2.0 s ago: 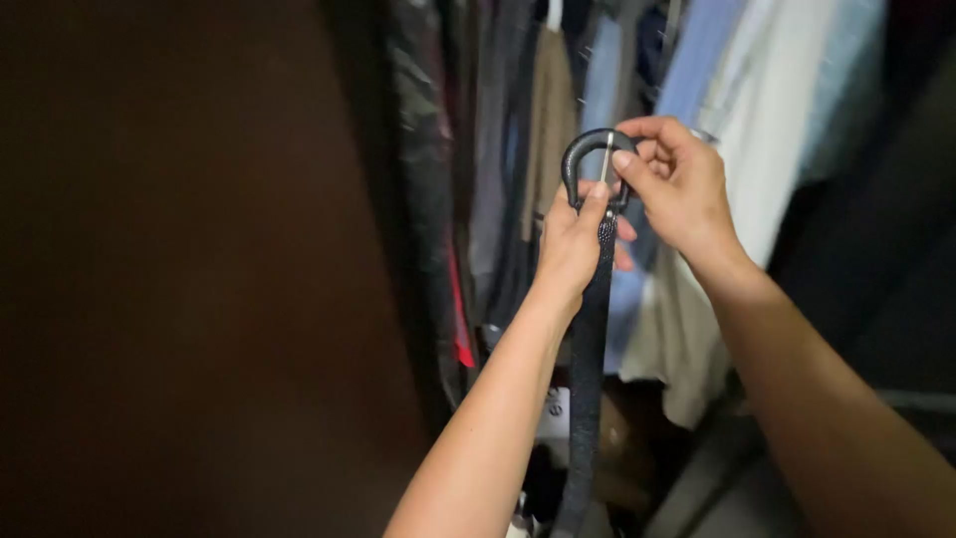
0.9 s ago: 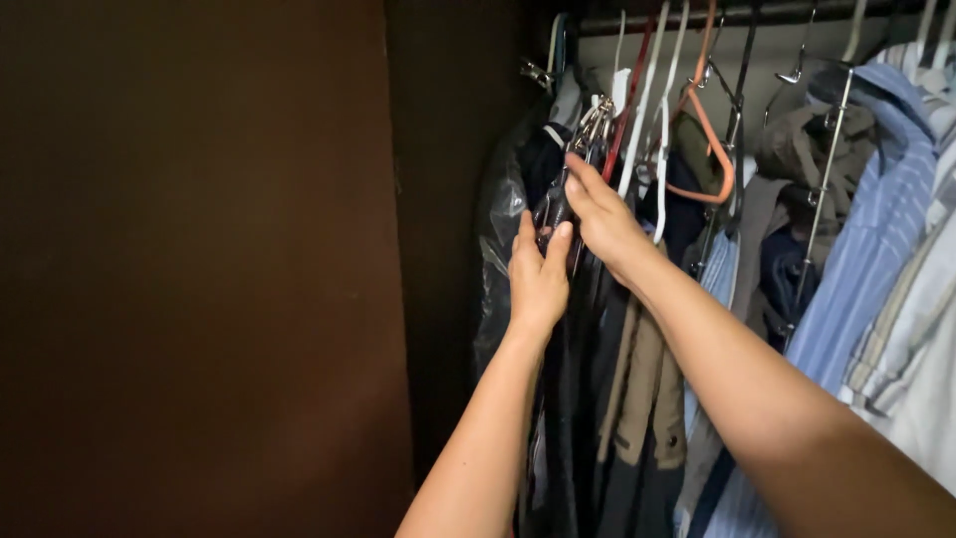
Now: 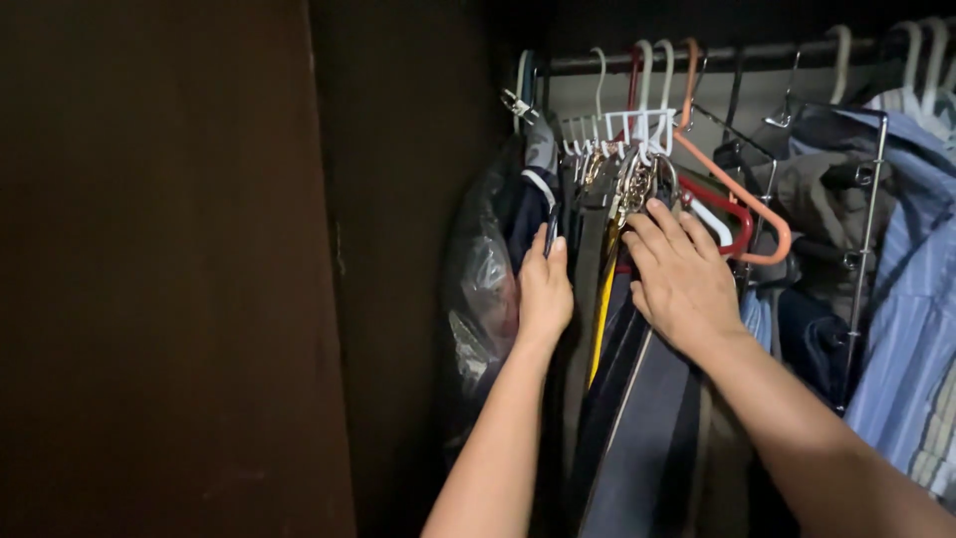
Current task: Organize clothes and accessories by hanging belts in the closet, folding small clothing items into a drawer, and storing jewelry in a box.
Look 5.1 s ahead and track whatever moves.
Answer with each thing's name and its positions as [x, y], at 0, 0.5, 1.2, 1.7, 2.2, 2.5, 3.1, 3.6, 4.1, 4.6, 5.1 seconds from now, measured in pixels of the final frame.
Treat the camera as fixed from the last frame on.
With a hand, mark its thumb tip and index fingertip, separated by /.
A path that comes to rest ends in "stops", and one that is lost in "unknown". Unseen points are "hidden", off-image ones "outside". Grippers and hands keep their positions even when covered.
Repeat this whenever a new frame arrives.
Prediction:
black belt: [551, 236] [574, 164] [595, 177] [545, 283] hidden hidden hidden hidden hidden hidden hidden
white multi-hook hanger with belts: [615, 138] [596, 144] [612, 146] [580, 143] hidden hidden hidden hidden hidden hidden hidden
orange plastic hanger: [724, 187] [699, 196] [716, 194] [683, 189] hidden hidden hidden hidden hidden hidden hidden
dark wooden closet door: [164, 299] [164, 299] [164, 299] [164, 299] [164, 299] [164, 299] [253, 525] outside outside outside outside
left hand: [558, 239]/[545, 224] [573, 176]/[572, 151] [585, 201]/[590, 166] [538, 330]/[537, 295] outside/[452, 515] outside outside unknown
right hand: [636, 287]/[628, 233] [617, 283]/[609, 237] [623, 285]/[615, 244] [558, 305]/[554, 255] outside/[459, 470] outside outside outside outside outside outside

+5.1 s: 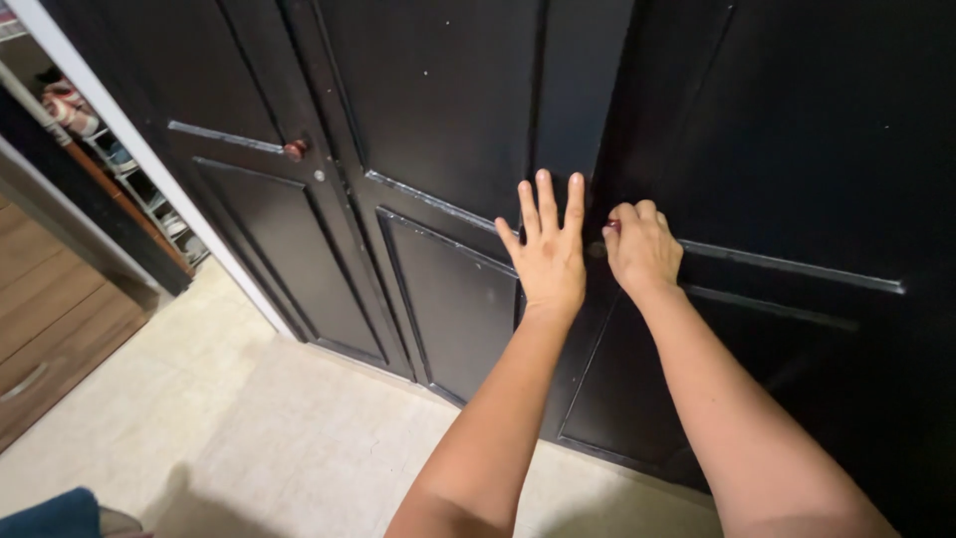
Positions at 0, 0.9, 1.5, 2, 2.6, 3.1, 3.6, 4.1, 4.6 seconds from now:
dark wooden closet door: [463, 187] [475, 170] [461, 173] hidden hidden hidden hidden hidden hidden
left hand: [562, 235]/[574, 176] [580, 236]/[577, 172] [379, 289]/[360, 231] [83, 394]/[28, 348] outside outside outside unknown
right hand: [607, 229]/[616, 214] [593, 237]/[613, 220] [388, 283]/[371, 249] [73, 379]/[41, 360] outside outside outside unknown

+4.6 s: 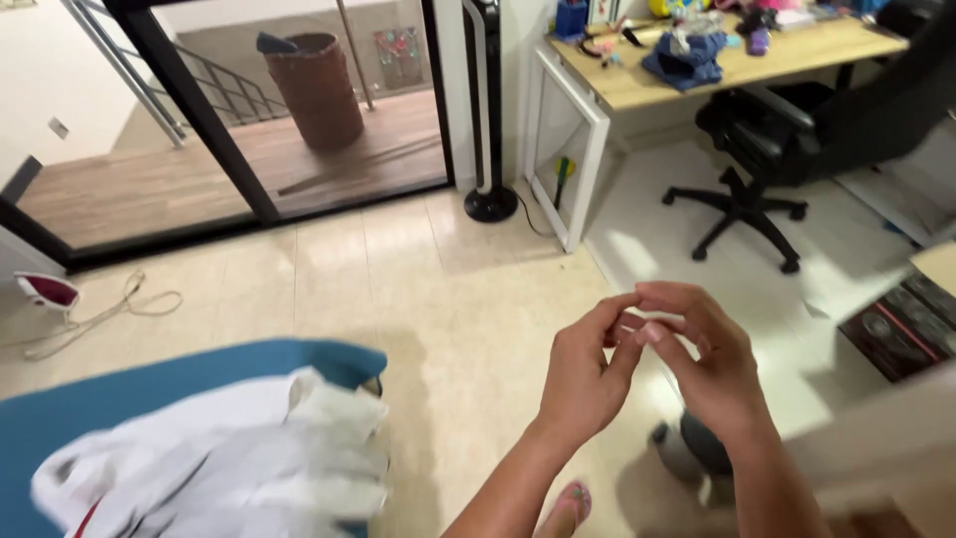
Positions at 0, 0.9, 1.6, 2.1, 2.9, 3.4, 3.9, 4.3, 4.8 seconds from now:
bundle of blue striped and white clothes: [684, 57] [684, 57] [706, 38] [690, 102] [636, 121] [636, 99] [621, 109] stops
red fabric bow: hidden [711, 31] [711, 31] [711, 31] [711, 31] [711, 31] [711, 31] [710, 70] [659, 110]
turquoise sock: hidden [739, 42] [739, 42] [739, 42] [739, 42] [739, 42] [739, 42] [740, 46] [721, 64]
left hand: [648, 329]/[643, 299] [688, 74]/[689, 78] [742, 33]/[737, 18] [720, 78]/[719, 60] [662, 68]/[646, 62] [687, 50]/[671, 39] [732, 66]/[721, 57] [711, 74]/[707, 72] [670, 87]/[666, 87]
right hand: [649, 328]/[643, 294] [689, 75]/[691, 59] [755, 41]/[757, 39] [722, 74]/[715, 91] [658, 84]/[653, 97] [679, 74]/[676, 89] [739, 80]/[742, 70] [730, 70]/[737, 67] [709, 79]/[712, 72]

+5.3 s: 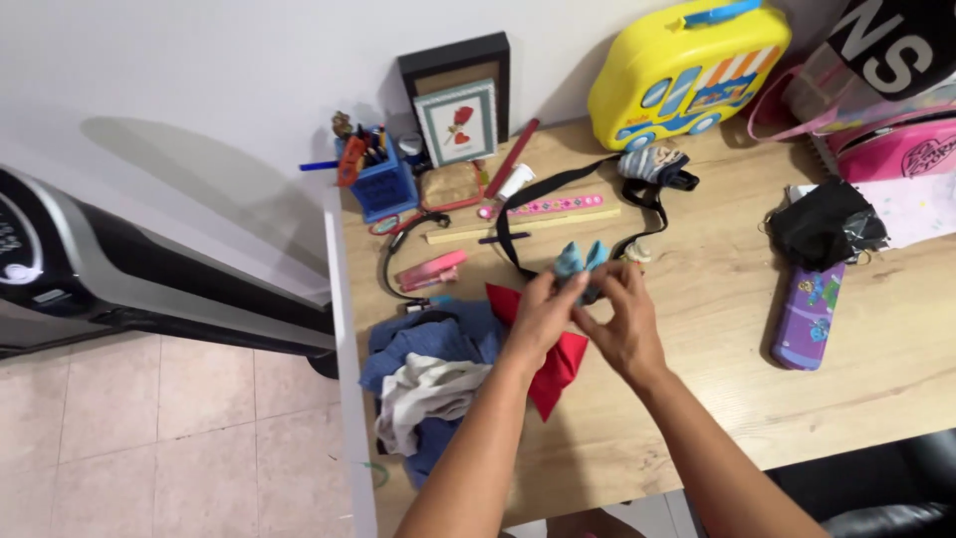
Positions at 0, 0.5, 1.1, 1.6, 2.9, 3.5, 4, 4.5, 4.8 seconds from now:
turquoise sock: [580, 265] [493, 292] [418, 317] [421, 322] [388, 338] [387, 335] [395, 326] [383, 316] [371, 316]
left hand: [585, 281]/[585, 283] [493, 292]/[504, 285] [454, 322]/[451, 317] [433, 301]/[445, 289] [424, 298]/[428, 294] [401, 289]/[422, 276] [385, 293]/[406, 286] [344, 292]/[351, 281] [340, 297]/[340, 276]
right hand: [574, 309]/[587, 278] [554, 296]/[555, 274] [484, 311]/[481, 311] [489, 302]/[490, 285] [447, 305]/[435, 289] [471, 295]/[442, 286] [458, 284]/[448, 278] [532, 251]/[529, 264] [527, 254]/[511, 262]

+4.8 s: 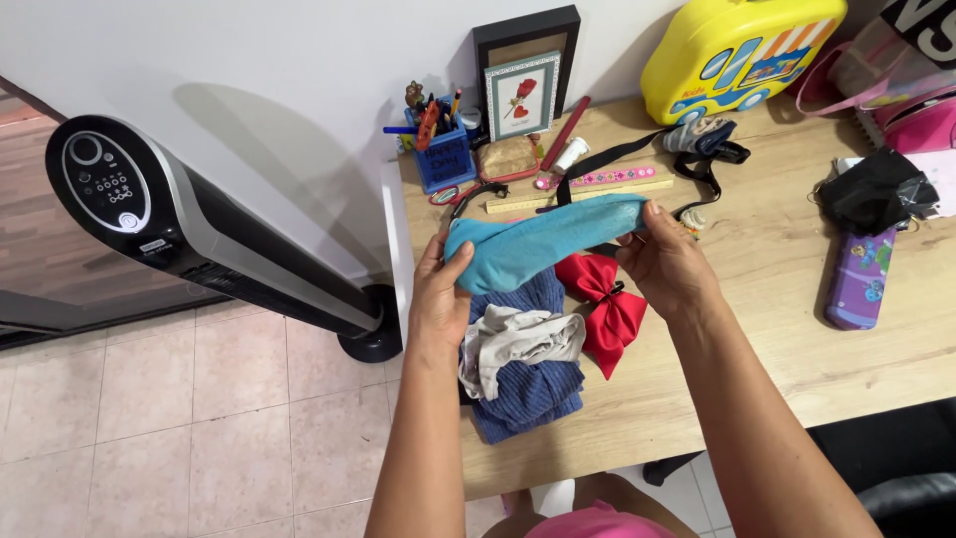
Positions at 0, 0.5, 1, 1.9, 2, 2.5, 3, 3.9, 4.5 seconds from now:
turquoise sock: [541, 244] [551, 240] [583, 248] [585, 263] [600, 267] [657, 265] [643, 264] [684, 255] [659, 232]
left hand: [468, 244]/[461, 227] [464, 262]/[467, 246] [442, 238]/[443, 237] [575, 266]/[570, 230] [583, 263]/[584, 236] [635, 239]/[642, 251] [622, 246]/[631, 230] [669, 248]/[679, 223] [601, 224]/[609, 227]
right hand: [651, 200]/[633, 209] [660, 196]/[637, 208] [728, 185]/[705, 194] [591, 256]/[581, 227] [590, 269]/[591, 233] [663, 255]/[658, 233] [650, 265]/[656, 250] [711, 204]/[675, 217] [718, 183]/[714, 192]

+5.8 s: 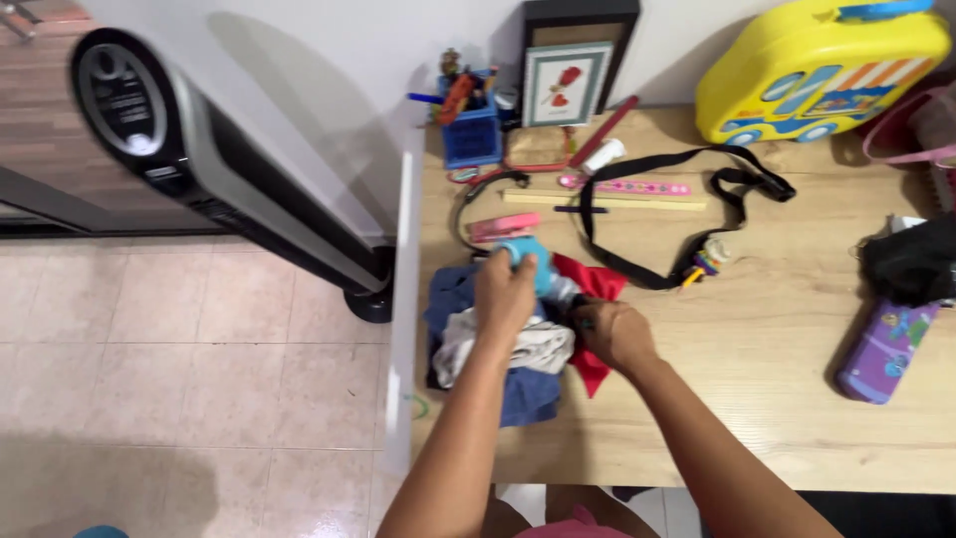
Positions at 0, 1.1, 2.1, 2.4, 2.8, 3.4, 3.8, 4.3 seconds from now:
turquoise sock: [526, 260] [304, 264] [64, 215] [165, 113] [158, 84] [103, 79] [191, 121] outside
left hand: [533, 254]/[533, 253] [159, 335]/[132, 323] [36, 222]/[35, 198] [77, 169]/[41, 125] [92, 110]/[82, 71] [80, 95]/[72, 77] [167, 139]/[146, 104] [91, 102]/[76, 70]
right hand: [584, 321]/[579, 313] [296, 222]/[331, 241] [89, 224]/[86, 191] [157, 115]/[181, 96] [150, 97]/[170, 78] [128, 100]/[144, 92] [209, 126]/[228, 125] [101, 4]/[105, 8]

